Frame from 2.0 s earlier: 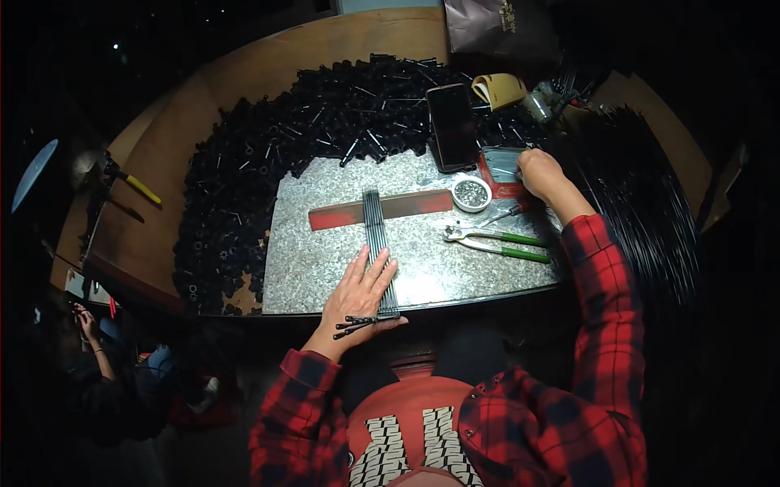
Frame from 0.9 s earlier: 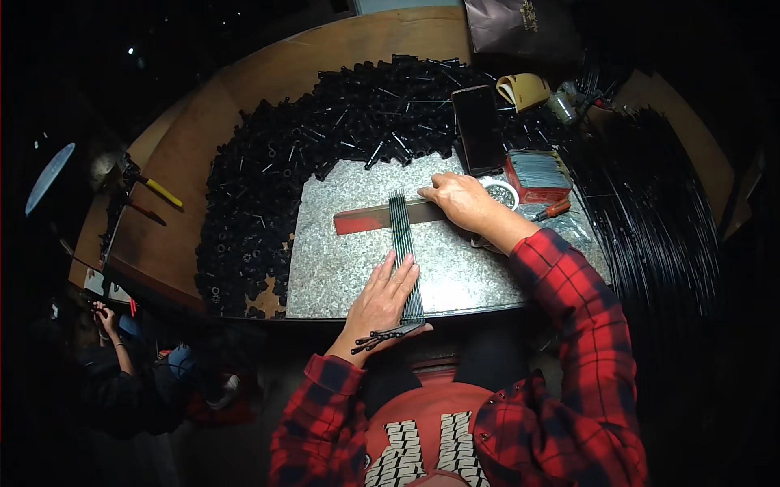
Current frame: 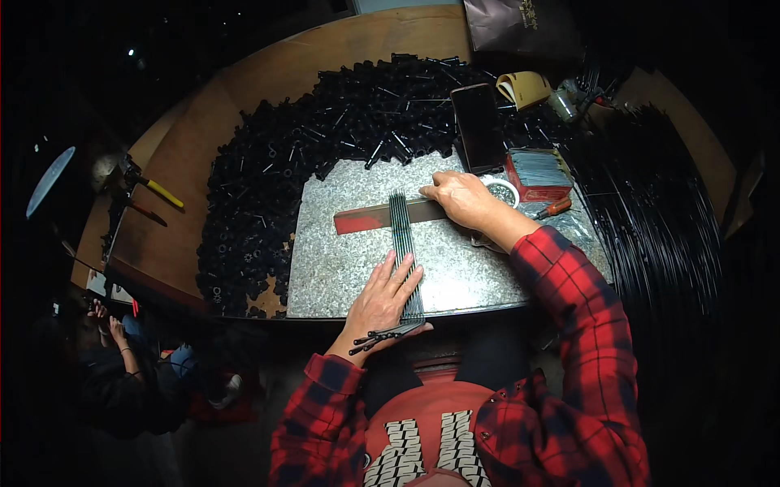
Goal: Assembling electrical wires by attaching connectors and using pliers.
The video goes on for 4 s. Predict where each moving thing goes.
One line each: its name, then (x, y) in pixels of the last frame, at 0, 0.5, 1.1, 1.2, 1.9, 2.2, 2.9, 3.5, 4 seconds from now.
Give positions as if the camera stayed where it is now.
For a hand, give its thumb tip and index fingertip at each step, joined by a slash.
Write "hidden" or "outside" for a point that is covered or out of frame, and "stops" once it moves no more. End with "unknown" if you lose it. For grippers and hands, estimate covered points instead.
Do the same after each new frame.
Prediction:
right hand: (438, 195)/(433, 192) (438, 194)/(431, 192) (430, 195)/(424, 192) (434, 188)/(429, 186) (433, 187)/(434, 186) (432, 186)/(432, 187) (427, 191)/(430, 191) (446, 176)/(440, 170) (563, 175)/(561, 172)

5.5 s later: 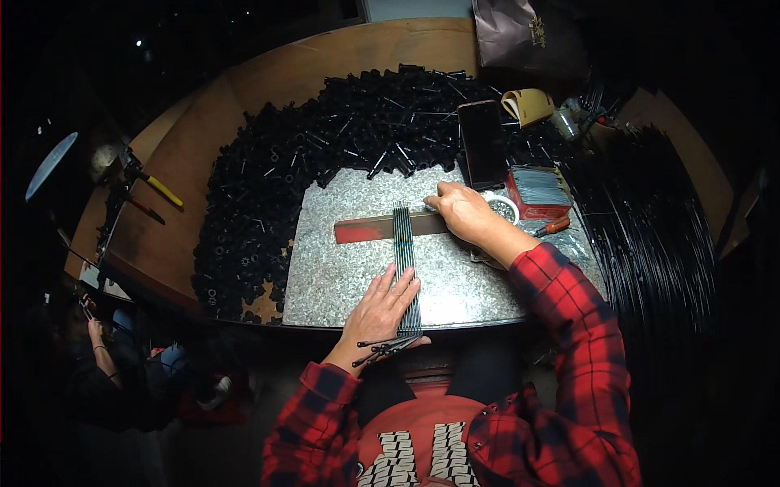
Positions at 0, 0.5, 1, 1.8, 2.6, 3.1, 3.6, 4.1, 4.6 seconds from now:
bundle of thin black metal ribs: (405, 274) (403, 273) hidden hidden (404, 273) (405, 273) (405, 274) (406, 274) (393, 300)
right hand: (440, 207)/(437, 206) (432, 205)/(426, 200) (435, 203)/(433, 201) (435, 206)/(423, 198) (427, 204)/(422, 200) (426, 204)/(418, 199) (518, 175)/(509, 166) (555, 194)/(559, 187) (559, 173)/(563, 174)

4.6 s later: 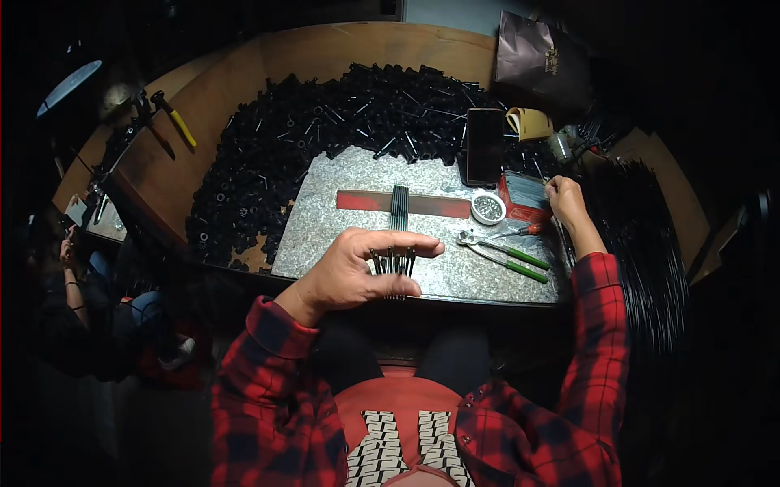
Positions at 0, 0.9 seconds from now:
thin silver wire pin: (540, 185) (438, 240)
left hand: (418, 301)/(435, 241) (424, 260)/(424, 243)
right hand: (547, 185)/(551, 186) (481, 258)/(455, 235)

